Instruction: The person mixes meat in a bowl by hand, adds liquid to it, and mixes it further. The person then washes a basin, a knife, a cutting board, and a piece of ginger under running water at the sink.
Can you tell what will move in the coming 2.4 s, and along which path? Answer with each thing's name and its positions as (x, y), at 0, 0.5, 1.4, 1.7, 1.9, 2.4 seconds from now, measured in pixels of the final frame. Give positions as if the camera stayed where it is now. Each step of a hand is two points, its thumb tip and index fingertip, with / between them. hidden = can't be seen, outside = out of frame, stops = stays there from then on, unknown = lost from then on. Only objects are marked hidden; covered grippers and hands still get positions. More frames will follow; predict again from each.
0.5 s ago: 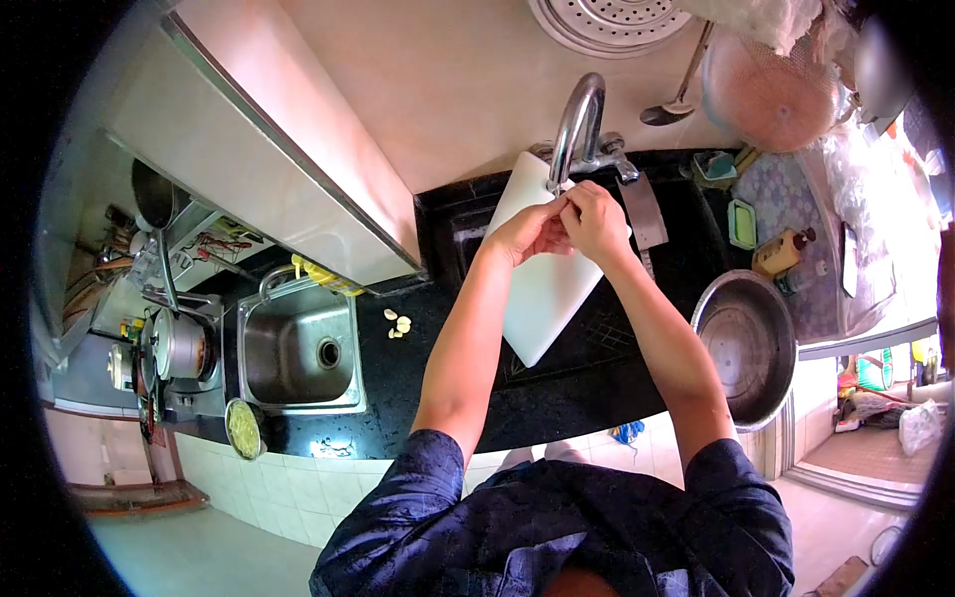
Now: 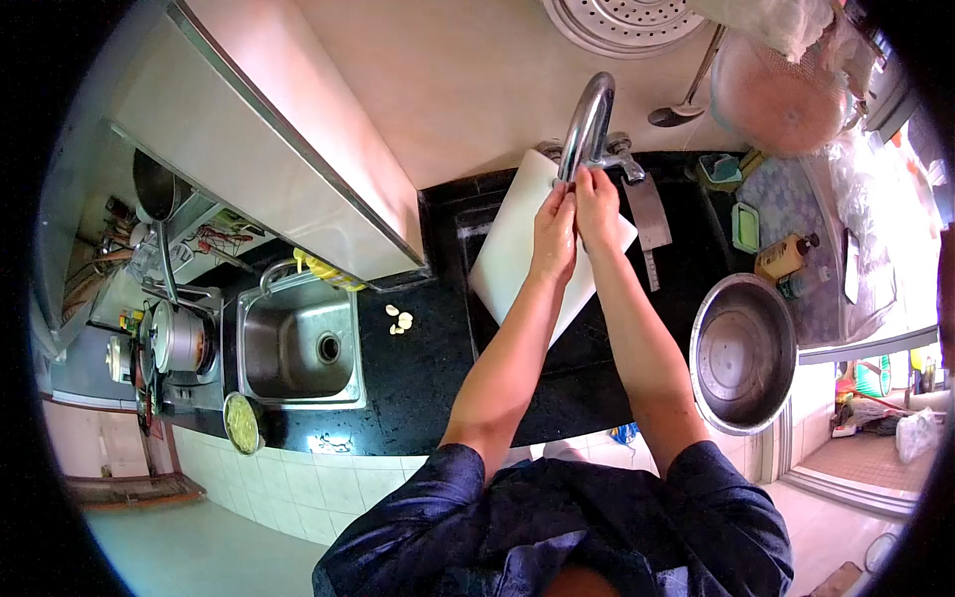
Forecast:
left hand: (567, 189)/(576, 181) (556, 188)/(544, 164) (547, 197)/(550, 198) (566, 236)/(565, 222) (559, 233)/(553, 225) (555, 237)/(548, 223)
right hand: (579, 173)/(575, 176) (559, 191)/(559, 194) (551, 207)/(553, 184) (626, 170)/(648, 162) (621, 182)/(641, 174) (616, 180)/(638, 175)

